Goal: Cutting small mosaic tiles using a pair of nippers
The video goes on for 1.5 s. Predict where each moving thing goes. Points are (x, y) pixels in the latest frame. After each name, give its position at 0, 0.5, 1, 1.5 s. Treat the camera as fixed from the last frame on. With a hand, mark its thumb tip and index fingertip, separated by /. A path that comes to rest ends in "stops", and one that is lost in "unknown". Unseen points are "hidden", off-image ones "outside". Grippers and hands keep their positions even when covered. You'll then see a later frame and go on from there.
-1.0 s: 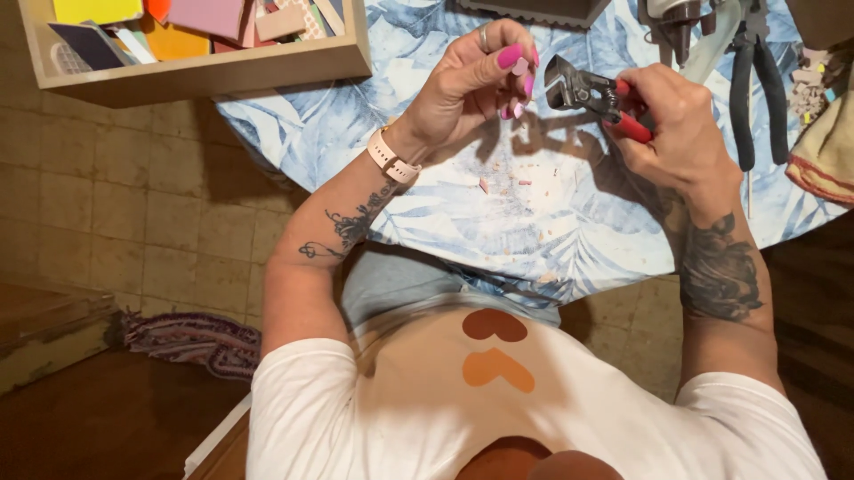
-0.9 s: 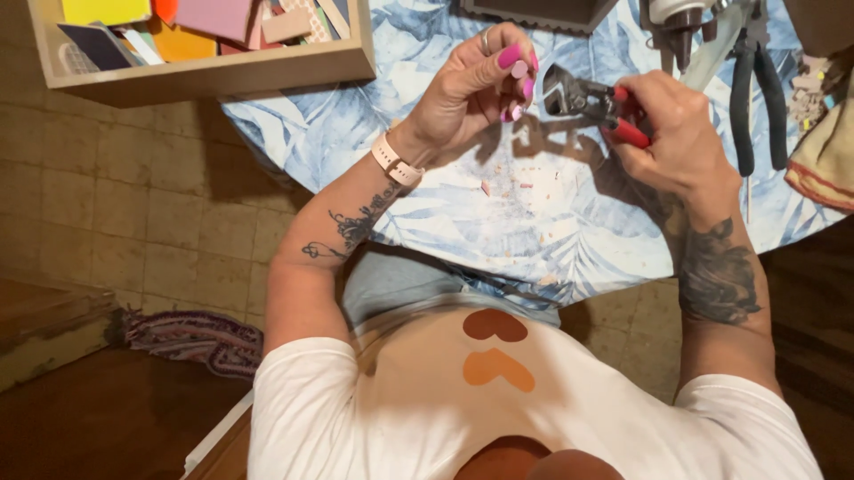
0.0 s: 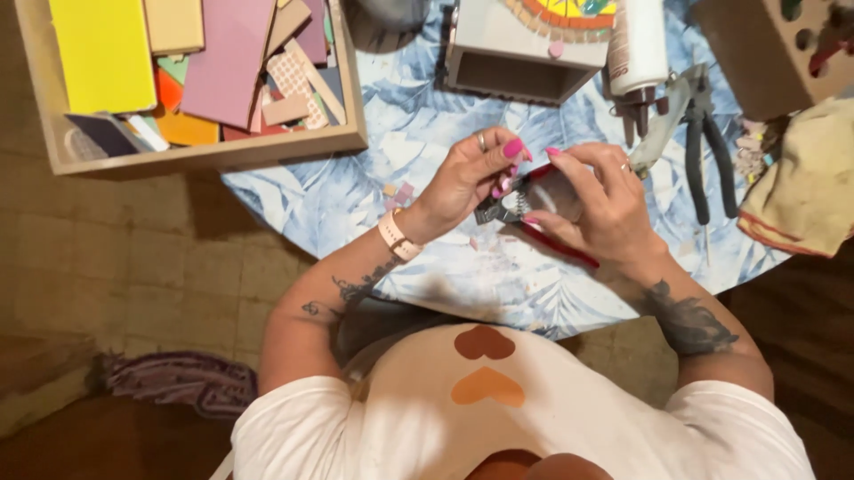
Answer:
small pink mosaic tile piece: (519, 157) (515, 145) (574, 57) (574, 48)
left hand: (516, 148)/(518, 157) (505, 141)/(509, 151) (488, 120)/(529, 144) (497, 130)/(523, 162)
right hand: (523, 217)/(549, 154) (509, 149)/(518, 131) (581, 57)/(593, 39) (577, 57)/(594, 23)

